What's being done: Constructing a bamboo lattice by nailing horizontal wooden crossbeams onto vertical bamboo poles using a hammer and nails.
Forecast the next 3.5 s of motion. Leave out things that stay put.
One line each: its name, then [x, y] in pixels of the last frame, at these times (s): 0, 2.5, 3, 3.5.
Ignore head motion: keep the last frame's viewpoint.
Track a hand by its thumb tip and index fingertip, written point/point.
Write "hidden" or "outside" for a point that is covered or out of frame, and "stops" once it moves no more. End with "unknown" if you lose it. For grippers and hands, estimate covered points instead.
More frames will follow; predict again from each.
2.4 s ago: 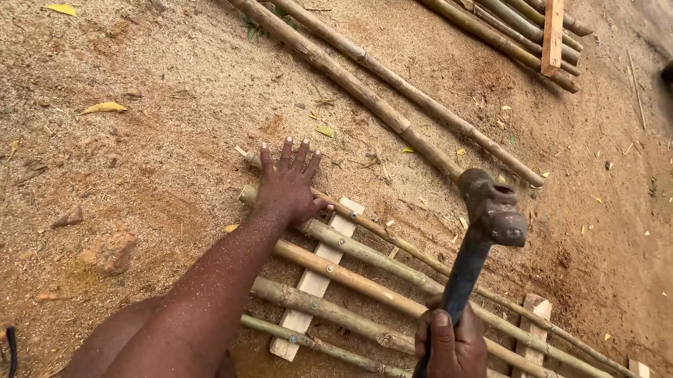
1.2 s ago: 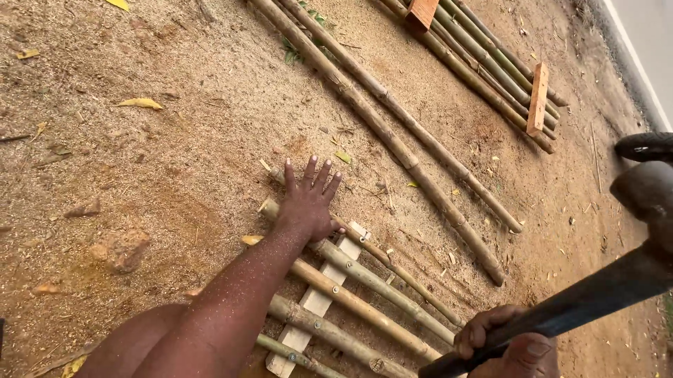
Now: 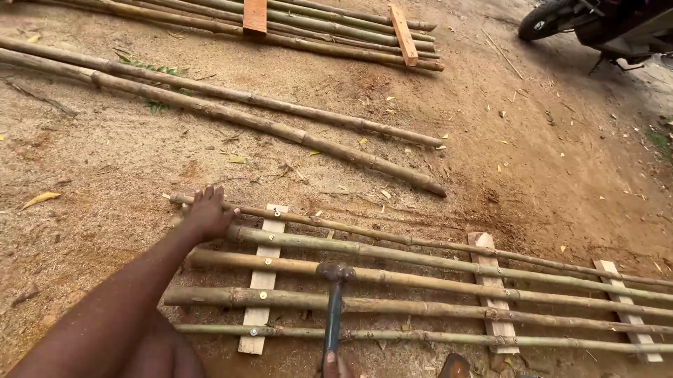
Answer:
ball-peen hammer: [334, 310] [303, 324] stops
right hand: [339, 345]/[328, 342] outside outside outside

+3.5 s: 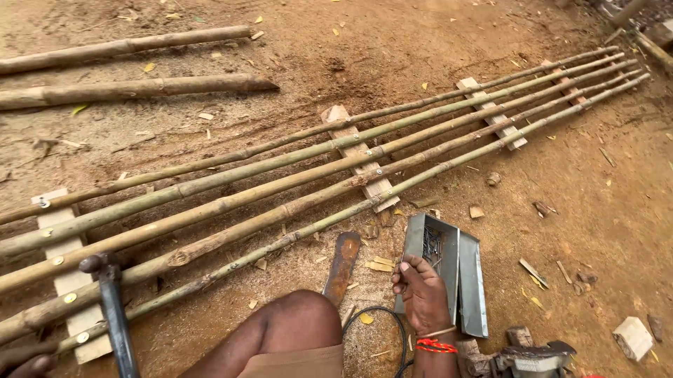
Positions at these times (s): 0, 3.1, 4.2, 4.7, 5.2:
right hand: [404, 266]/[402, 260] [414, 292]/[407, 276] [423, 280]/[422, 279] [423, 288]/[420, 285] [427, 283]/[424, 281]

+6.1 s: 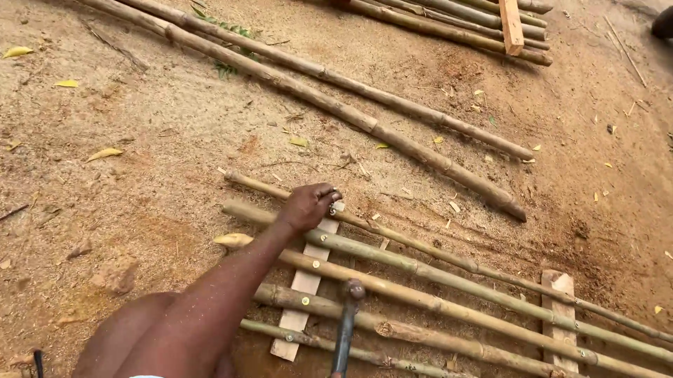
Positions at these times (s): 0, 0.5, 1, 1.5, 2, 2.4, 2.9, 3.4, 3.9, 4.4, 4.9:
ball-peen hammer: [346, 325] [394, 259] [379, 239] [435, 231] [512, 256] [407, 224] [416, 243] [373, 266] [369, 242] [379, 240] [413, 328]
steel nail: [335, 202] [338, 208] [335, 212] [326, 214] stops
left hand: [334, 195]/[336, 199] [341, 210]/[342, 214] [337, 213]/[340, 219] [315, 202]/[317, 173] [312, 201]/[316, 173] [308, 202]/[314, 175] [308, 196]/[314, 172] [306, 193]/[313, 170] [308, 196]/[316, 172] [307, 196]/[313, 173] [295, 193]/[294, 173]
right hand: [339, 362]/[345, 351] [384, 305]/[372, 304] [371, 277]/[357, 289] [395, 263]/[381, 274] [443, 273]/[425, 268] [409, 276]/[387, 287] [422, 290]/[401, 302] [366, 292]/[355, 306] [373, 284]/[369, 297] [366, 271]/[360, 287] [408, 359]/[397, 358]

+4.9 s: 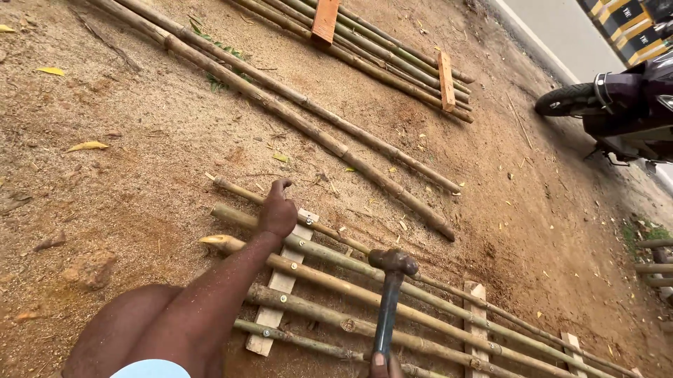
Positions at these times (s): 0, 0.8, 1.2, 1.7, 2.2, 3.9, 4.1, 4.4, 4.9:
ball-peen hammer: [388, 308] [375, 317] hidden hidden hidden outside [347, 353] [332, 296] [348, 286]
bamboo lattice with five poles and wooden crossbeams: [452, 330] [452, 330] [482, 354] [481, 349] [501, 358] [455, 291] [451, 290] [439, 288] [432, 285]
left hand: [287, 200]/[286, 182] [248, 303]/[249, 299] [245, 308]/[252, 280] [237, 259]/[246, 249] [242, 301]/[276, 272] [224, 277]/[229, 259] [231, 268]/[229, 259] [234, 274]/[228, 255] [226, 272]/[229, 246]
right hand: [379, 338]/[368, 341] [374, 344]/[356, 355] unknown

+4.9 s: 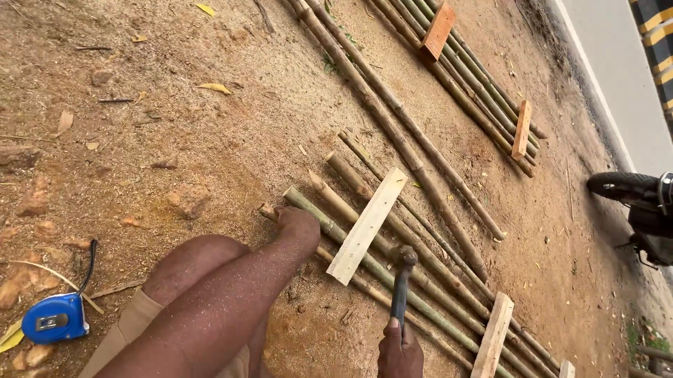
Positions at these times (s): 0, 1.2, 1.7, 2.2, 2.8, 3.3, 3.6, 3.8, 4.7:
ball-peen hammer: [400, 296] [387, 287] [394, 275] [387, 266] [399, 240] [414, 254] [445, 220] [409, 215] [460, 253]
left hand: [291, 245]/[296, 222] [294, 244]/[296, 224] [292, 248]/[294, 224] [296, 246]/[296, 229] [296, 245]/[295, 230] [302, 245]/[298, 234] [300, 263]/[297, 235] [298, 245]/[298, 231] [297, 249]/[296, 235]
right hand: [394, 321]/[386, 335] [374, 303]/[369, 320] [387, 285]/[387, 295] [389, 281]/[382, 302] [397, 253]/[399, 265] [408, 263]/[394, 281] [434, 238]/[427, 248] [406, 216]/[409, 229] [447, 274]/[427, 281]

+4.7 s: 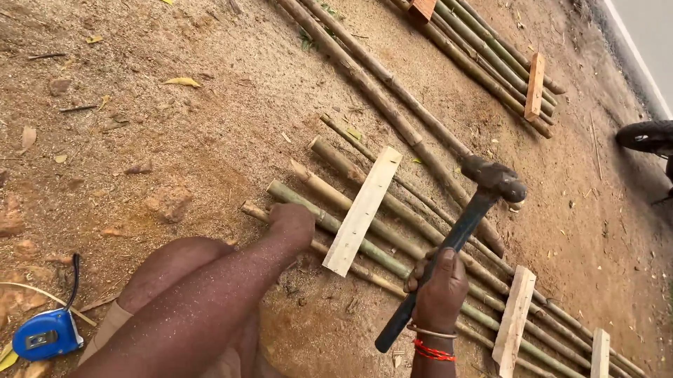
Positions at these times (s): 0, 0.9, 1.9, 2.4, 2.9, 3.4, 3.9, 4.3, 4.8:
ball-peen hammer: [461, 231] [373, 302] [395, 303] [393, 353] outside outside outside outside outside
bamboo lattice with five poles and wooden crossbeams: [489, 305] [490, 307] [497, 324] [503, 312] [515, 319] [490, 313] [452, 294] stops
left hand: [293, 238]/[292, 225] [291, 243]/[294, 221] [295, 223]/[288, 216] [356, 303]/[367, 291] [367, 286]/[357, 273] [293, 260]/[288, 243] [348, 248]/[349, 209] stops
right hand: [447, 255]/[426, 264] [376, 326]/[381, 333] [388, 316]/[391, 316] unknown

